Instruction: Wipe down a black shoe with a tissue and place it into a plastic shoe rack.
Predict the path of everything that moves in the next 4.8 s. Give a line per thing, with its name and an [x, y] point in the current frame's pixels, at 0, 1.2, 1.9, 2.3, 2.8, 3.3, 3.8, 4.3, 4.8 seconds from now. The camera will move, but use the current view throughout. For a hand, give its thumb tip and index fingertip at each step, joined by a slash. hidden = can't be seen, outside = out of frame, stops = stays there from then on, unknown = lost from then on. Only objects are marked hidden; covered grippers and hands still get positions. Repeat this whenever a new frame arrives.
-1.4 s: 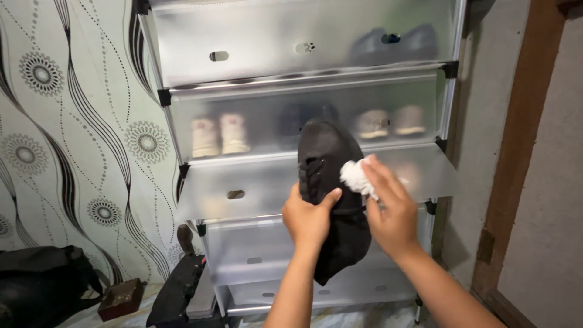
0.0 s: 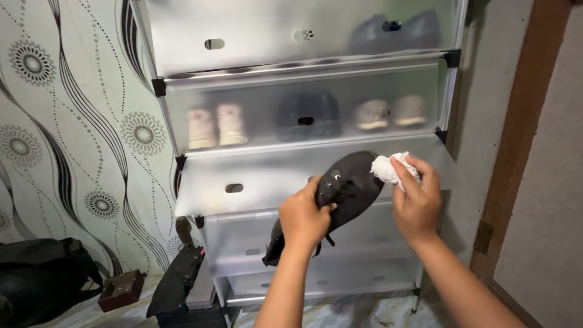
black sneaker: [335, 200] [333, 212] [333, 212] [332, 213] [319, 199] [359, 277] [319, 315] outside outside
crumpled white tissue: [390, 169] [363, 183] [368, 180] [354, 191] [352, 182] [395, 279] [360, 314] [368, 313] outside
left hand: [333, 204]/[320, 176] [333, 212]/[321, 182] [332, 211]/[320, 181] [334, 209]/[321, 181] [295, 172]/[291, 170] [332, 312]/[323, 290] outside outside outside
right hand: [397, 185]/[390, 162] [375, 198]/[363, 178] [380, 196]/[367, 177] [365, 206]/[349, 186] [335, 212]/[355, 173] [365, 286]/[370, 273] [342, 323]/[351, 306] outside/[378, 303] outside

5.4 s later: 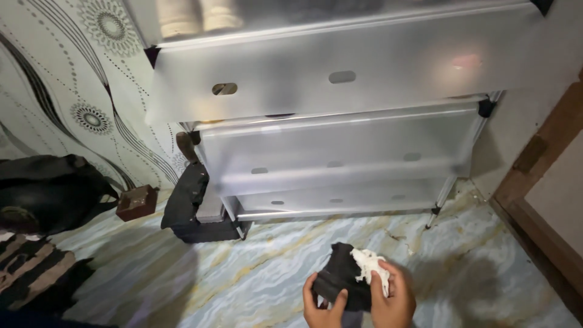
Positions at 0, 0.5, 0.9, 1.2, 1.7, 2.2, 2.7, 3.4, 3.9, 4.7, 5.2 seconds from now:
black sneaker: [341, 275] [334, 257] [335, 249] [345, 236] [344, 232] [353, 236] [348, 243] [335, 246] [337, 250] [327, 249] [322, 251]
crumpled white tissue: [370, 266] [361, 244] [372, 242] [389, 231] [367, 237] [384, 234] [410, 226] [409, 230] [378, 234] [361, 247] [406, 253]
left hand: [344, 291]/[316, 273] [319, 280]/[289, 265] [309, 273]/[284, 259] [319, 261]/[293, 245] [320, 257]/[296, 239] [323, 264]/[296, 243] [309, 273]/[285, 252] [330, 284]/[281, 253] [333, 282]/[285, 262] [313, 286]/[291, 266] [306, 283]/[275, 267]
right hand: [373, 273]/[379, 262] [373, 267]/[358, 249] [382, 266]/[370, 247] [394, 259]/[383, 240] [374, 266]/[361, 247] [387, 263]/[377, 244] [413, 251]/[405, 236] [398, 250]/[405, 238] [382, 263]/[377, 245] [361, 282]/[354, 259] [415, 256]/[421, 244]

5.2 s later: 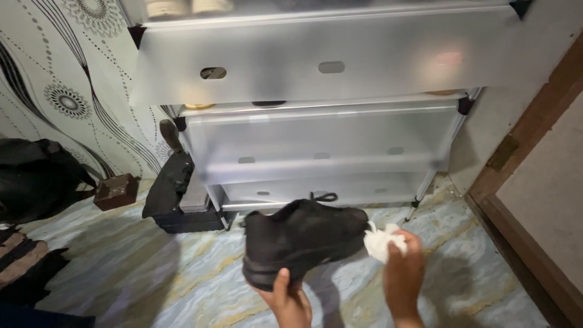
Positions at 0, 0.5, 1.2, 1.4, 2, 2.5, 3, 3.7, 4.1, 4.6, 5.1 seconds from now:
black sneaker: [301, 241] [307, 234] [325, 240] [328, 242] [330, 244] [323, 244] [326, 243] [324, 242] [330, 244] [324, 239] [325, 239]
crumpled white tissue: [383, 242] [323, 279] [356, 239] [358, 235] [384, 230] [361, 236] [343, 251] [350, 245] [387, 237] [360, 232] [360, 240]
left hand: [283, 272]/[253, 257] [292, 272]/[267, 254] [318, 271]/[277, 254] [324, 273]/[281, 257] [322, 276]/[275, 249] [312, 281]/[264, 250] [327, 279]/[278, 251] [326, 278]/[276, 249] [328, 280]/[273, 246] [326, 273]/[273, 245] [329, 275]/[276, 246]
right hand: [391, 245]/[397, 234] [338, 279]/[336, 267] [349, 248]/[361, 222] [362, 249]/[364, 222] [399, 246]/[388, 224] [379, 254]/[364, 230] [352, 266]/[345, 239] [357, 258]/[349, 234] [397, 248]/[387, 229] [371, 246]/[360, 226] [370, 252]/[356, 231]

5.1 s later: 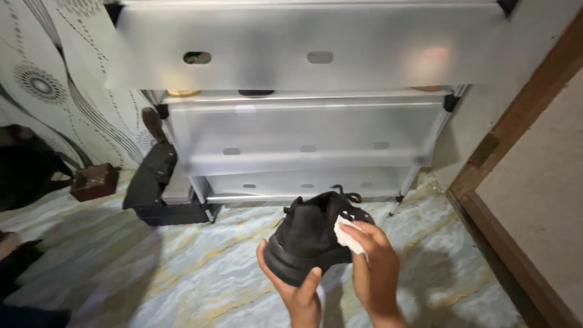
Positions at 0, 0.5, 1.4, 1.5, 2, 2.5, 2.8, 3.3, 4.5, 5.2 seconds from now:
black sneaker: [313, 234] [314, 239] [303, 239] [301, 238] [293, 238] [299, 236] [296, 240] [309, 236] [324, 243] [310, 245]
crumpled white tissue: [348, 236] [379, 229] [366, 232] [351, 235] [359, 234] [334, 246] [356, 234] [332, 250] [362, 244] [356, 247]
left hand: [316, 271]/[262, 242] [303, 277]/[253, 244] [291, 273]/[246, 250] [292, 271]/[245, 252] [281, 273]/[238, 253] [293, 271]/[246, 250] [288, 274]/[241, 249] [317, 269]/[261, 243] [335, 279]/[307, 245] [315, 280]/[265, 249]
right hand: [358, 247]/[345, 227] [385, 241]/[379, 223] [367, 246]/[366, 228] [354, 254]/[351, 233] [366, 253]/[358, 235] [335, 262]/[327, 246] [369, 250]/[357, 235] [337, 264]/[329, 248] [366, 256]/[362, 241] [359, 257]/[356, 244]

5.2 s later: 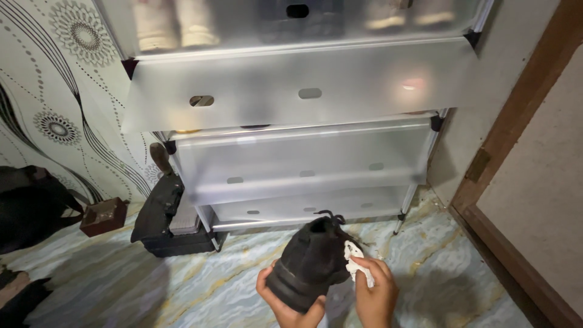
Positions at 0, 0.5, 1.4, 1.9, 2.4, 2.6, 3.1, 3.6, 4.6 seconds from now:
crumpled white tissue: [356, 261] [362, 260] [373, 255] [348, 260] [372, 255] [336, 267] [369, 252] [354, 258] [362, 260]
left hand: [318, 296]/[269, 268] [323, 295]/[275, 265] [299, 303]/[254, 262] [307, 299]/[260, 266] [308, 291]/[258, 281] [308, 299]/[262, 265] [299, 301]/[253, 264] [307, 300]/[263, 265] [298, 302]/[254, 270]
right hand: [360, 272]/[356, 259] [363, 270]/[360, 259] [377, 263]/[372, 253] [352, 273]/[344, 260] [372, 264]/[370, 254] [339, 277]/[331, 267] [372, 263]/[368, 252] [357, 268]/[352, 256] [363, 273]/[360, 261]

